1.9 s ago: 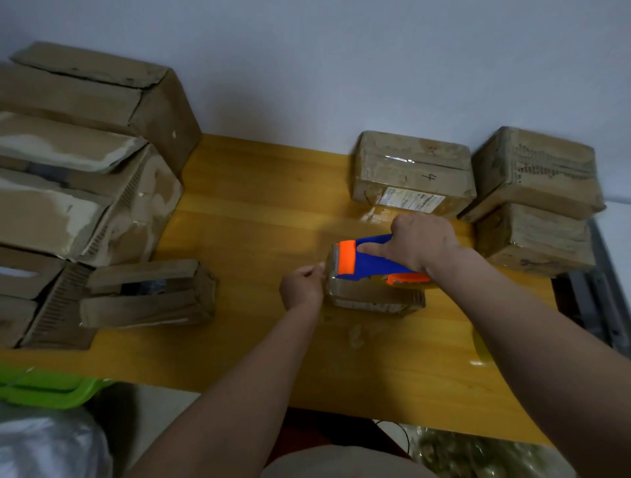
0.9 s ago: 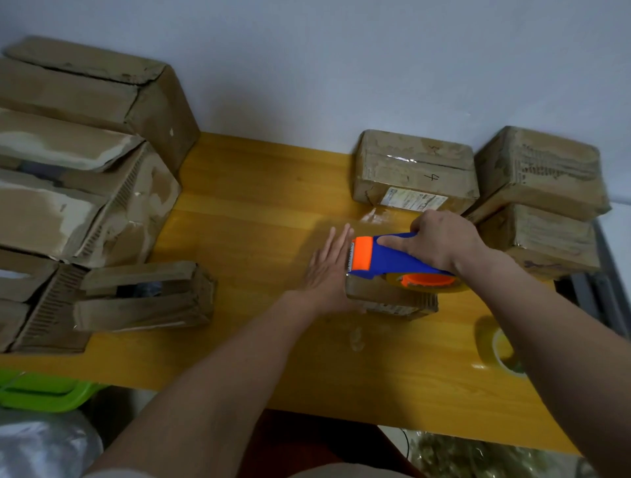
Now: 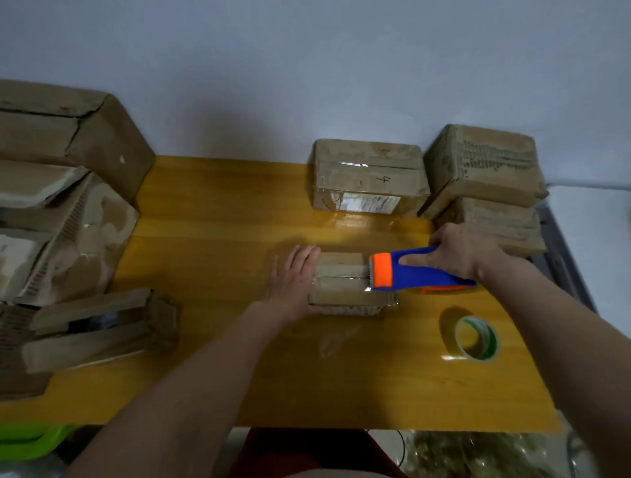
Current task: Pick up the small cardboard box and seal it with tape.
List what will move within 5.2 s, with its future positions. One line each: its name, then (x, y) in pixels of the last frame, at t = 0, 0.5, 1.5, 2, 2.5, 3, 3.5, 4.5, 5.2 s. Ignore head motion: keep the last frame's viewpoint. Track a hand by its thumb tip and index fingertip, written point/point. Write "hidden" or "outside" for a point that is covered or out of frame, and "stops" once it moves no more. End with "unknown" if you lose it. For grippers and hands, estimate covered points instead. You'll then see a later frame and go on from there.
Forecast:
small cardboard box with green print: (350, 283) (356, 281) (327, 266) (326, 267) (315, 257) (314, 258) (308, 254) stops
blue and orange tape dispenser: (421, 271) (417, 273) (438, 283) (430, 288) (430, 272) (409, 287) stops
left hand: (334, 309)/(316, 244) (364, 323)/(353, 239) (346, 299)/(344, 240) (363, 301)/(350, 232) (362, 280)/(322, 217) (317, 295)/(294, 233) (315, 296)/(289, 232) (290, 297)/(287, 255) (291, 308)/(300, 289)
right hand: (396, 256)/(427, 249) (395, 254)/(424, 255) (422, 267)/(436, 275) (418, 285)/(434, 285) (411, 269)/(436, 269) (369, 252)/(373, 247) (336, 234)/(339, 226) (288, 296)/(309, 273) (300, 288)/(294, 272)

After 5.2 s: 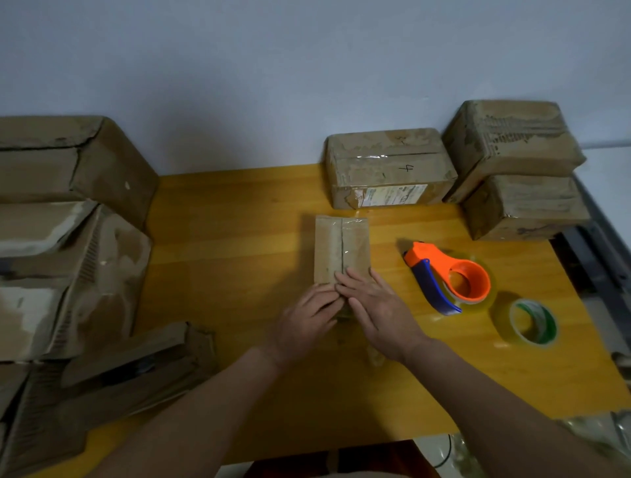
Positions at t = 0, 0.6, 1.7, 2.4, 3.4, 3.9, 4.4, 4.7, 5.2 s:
small cardboard box with green print: (342, 261) (340, 264) (372, 255) stops
blue and orange tape dispenser: (449, 278) hidden (464, 279) (491, 319) (434, 300) (416, 286) (420, 286) (462, 280) (464, 280)
left hand: (339, 320)/(345, 298) (344, 304)/(337, 300) (391, 255)/(386, 238) (424, 283)/(436, 288) (342, 291)/(351, 299) (337, 289)/(339, 292) (378, 332)/(355, 275) (352, 323)/(357, 272) (393, 326)/(390, 271)
right hand: (349, 298)/(335, 280) (322, 240)/(328, 216) (488, 315)/(476, 301) (516, 351)/(507, 331) (427, 304)/(447, 297) (404, 288)/(426, 271) (405, 281)/(428, 278) (450, 275)/(469, 273) (455, 280)/(473, 280)

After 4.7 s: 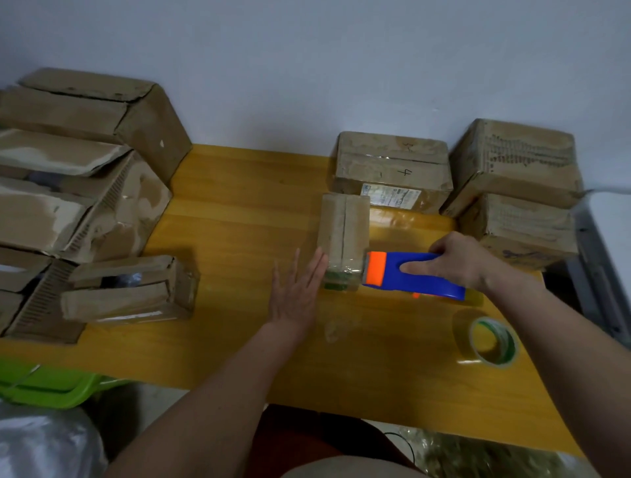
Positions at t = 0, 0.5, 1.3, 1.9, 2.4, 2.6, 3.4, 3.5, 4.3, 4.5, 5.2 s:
small cardboard box with green print: (343, 239) (342, 238) (335, 231) (334, 240) (331, 239) (327, 256) (304, 252) (301, 251) (298, 253) (300, 255) (317, 263)
blue and orange tape dispenser: (415, 275) (416, 276) (426, 250) (438, 282) (435, 286) stops
left hand: (311, 294)/(323, 249) (346, 306)/(353, 254) (346, 305)/(360, 248) (321, 301)/(328, 268) (335, 268)/(348, 235) (355, 286)/(349, 233) (324, 283)/(320, 213) (333, 280)/(329, 215) (334, 280)/(326, 218) (334, 278)/(324, 216) (321, 299)/(314, 221)
right hand: (398, 264)/(421, 269) (402, 270)/(424, 276) (398, 245)/(407, 243) (425, 286)/(446, 286) (419, 271)/(432, 265) (417, 273)/(412, 261) (378, 222)/(371, 218) (339, 236)/(338, 224) (340, 242)/(339, 232) (343, 249)/(339, 244) (355, 230)/(358, 224)

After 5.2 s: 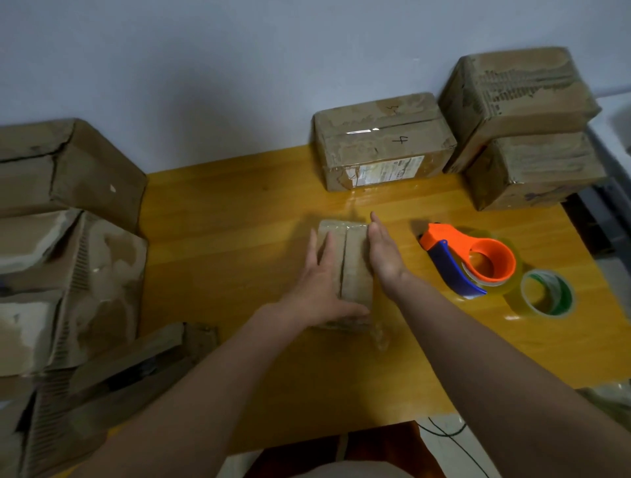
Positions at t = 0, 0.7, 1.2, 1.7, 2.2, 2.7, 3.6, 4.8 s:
small cardboard box with green print: (344, 272) (353, 256) (367, 250) (373, 258) (366, 257) stops
blue and orange tape dispenser: (469, 259) (469, 259) (469, 255) (478, 274) (485, 317) (478, 334) (493, 346) (432, 284)
left hand: (368, 314)/(328, 229) (364, 305)/(352, 249) (388, 306)/(378, 273) (386, 260)/(372, 241) (399, 273)/(410, 271) (397, 295)/(402, 298) (362, 309)/(362, 313) (335, 297)/(331, 298)
right hand: (374, 223)/(372, 214) (410, 257)/(418, 242) (460, 284)/(475, 272) (508, 306)/(491, 295) (519, 339)/(491, 323) (507, 351)/(482, 329) (502, 355)/(486, 336) (407, 292)/(436, 269)

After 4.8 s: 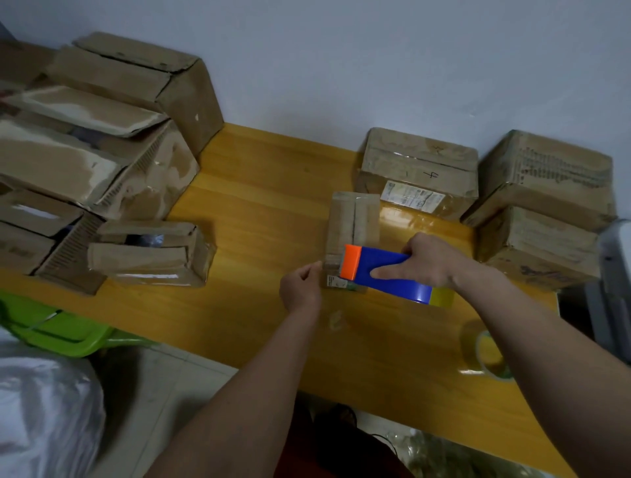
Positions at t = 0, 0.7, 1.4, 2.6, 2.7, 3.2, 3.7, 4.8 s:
small cardboard box with green print: (351, 237) (358, 241) (365, 236) (364, 232) (361, 230) (349, 228) (328, 236) (325, 242)
blue and orange tape dispenser: (390, 275) (430, 285) (443, 282) (426, 275) (455, 264) (433, 295) (433, 302) (433, 302)
left hand: (315, 263)/(312, 266) (315, 284)/(337, 248) (362, 295)/(380, 254) (348, 288)/(360, 240) (344, 288)/(358, 240) (314, 264)/(352, 237) (343, 277)/(342, 232) (338, 275)/(337, 225)
right hand: (368, 272)/(402, 272) (411, 279)/(447, 288) (424, 271)/(451, 279) (408, 270)/(438, 277) (422, 264)/(435, 271) (415, 296)/(443, 303) (350, 264)/(365, 251) (372, 226)/(356, 236)

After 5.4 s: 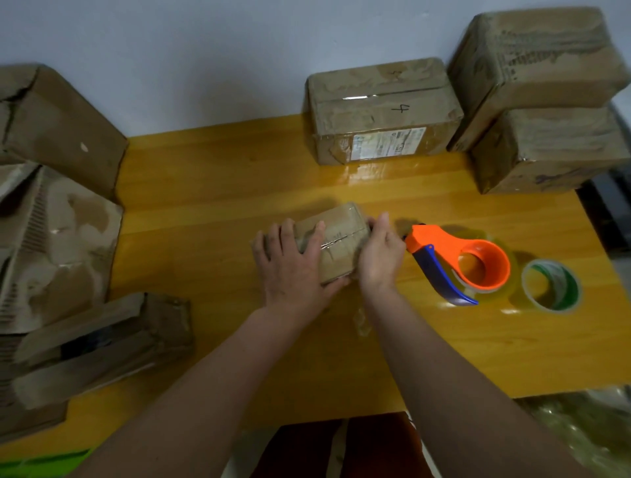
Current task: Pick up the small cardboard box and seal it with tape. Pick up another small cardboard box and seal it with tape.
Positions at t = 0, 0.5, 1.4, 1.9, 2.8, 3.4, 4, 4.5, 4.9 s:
small cardboard box with green print: (317, 248) (308, 249) (323, 252) (327, 222) (448, 152) (448, 157) stops
small cardboard box with loose flaps: (101, 348) (101, 348) (101, 348) (101, 348) (101, 348) (101, 348) (122, 336) (179, 317) (298, 268)
left hand: (346, 278)/(316, 224) (344, 273)/(316, 212) (336, 284)/(302, 202) (301, 254)/(278, 225) (420, 191)/(426, 132) (227, 234)/(250, 216) (92, 400)/(72, 300) (149, 357)/(151, 281) (260, 294)/(286, 222)
right hand: (384, 215)/(360, 216) (351, 220)/(347, 196) (362, 212)/(377, 208) (369, 220)/(375, 208) (492, 168)/(490, 134) (291, 199)/(291, 169) (142, 318)/(119, 278) (193, 335)/(199, 283) (328, 293)/(335, 250)

